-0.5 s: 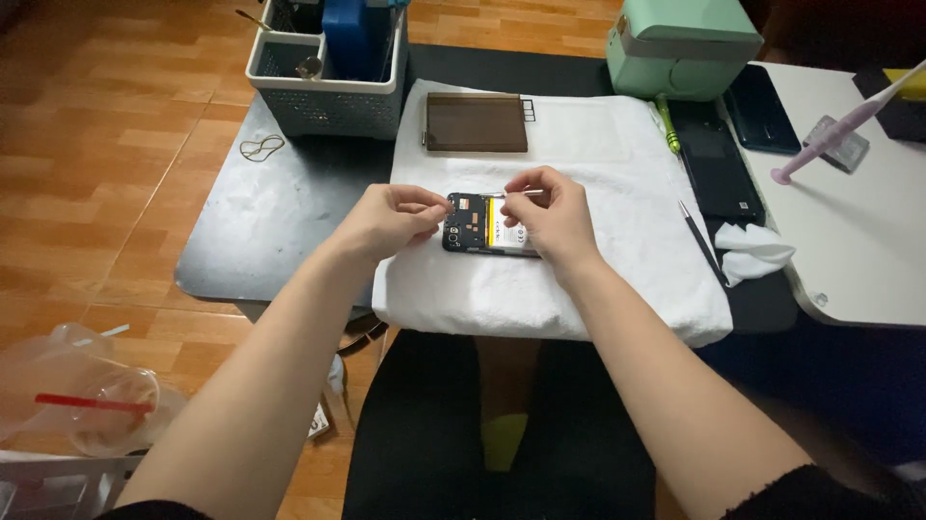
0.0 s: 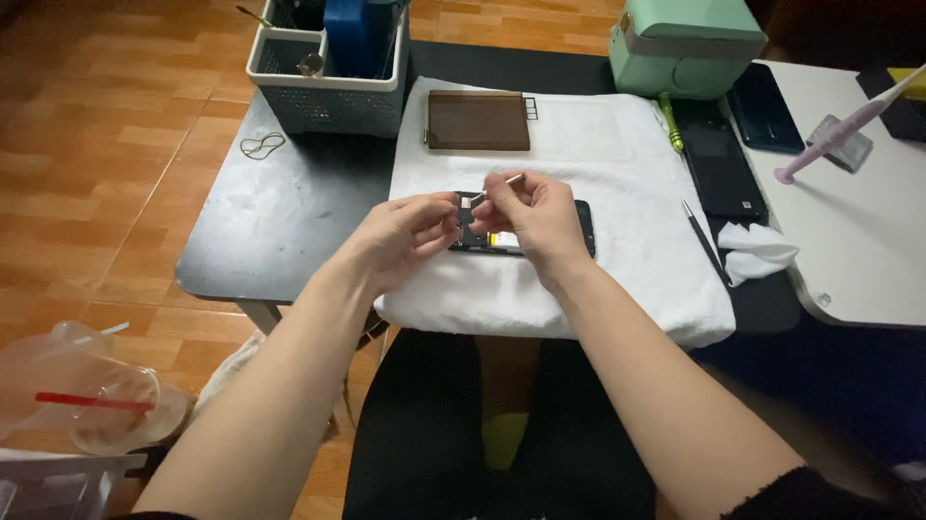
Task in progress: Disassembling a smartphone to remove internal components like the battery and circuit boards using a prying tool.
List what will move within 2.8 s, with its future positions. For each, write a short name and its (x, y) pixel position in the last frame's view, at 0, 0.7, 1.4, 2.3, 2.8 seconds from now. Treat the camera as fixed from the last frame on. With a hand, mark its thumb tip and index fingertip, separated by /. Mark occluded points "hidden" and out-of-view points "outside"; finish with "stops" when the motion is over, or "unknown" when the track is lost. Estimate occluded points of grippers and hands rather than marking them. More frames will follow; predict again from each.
small silver precision screwdriver: (498, 189) (478, 190) (481, 195) stops
right hand: (482, 175)/(481, 188) (467, 177)/(466, 185) (456, 181)/(462, 195) (471, 183)/(464, 190) (470, 187)/(466, 192)

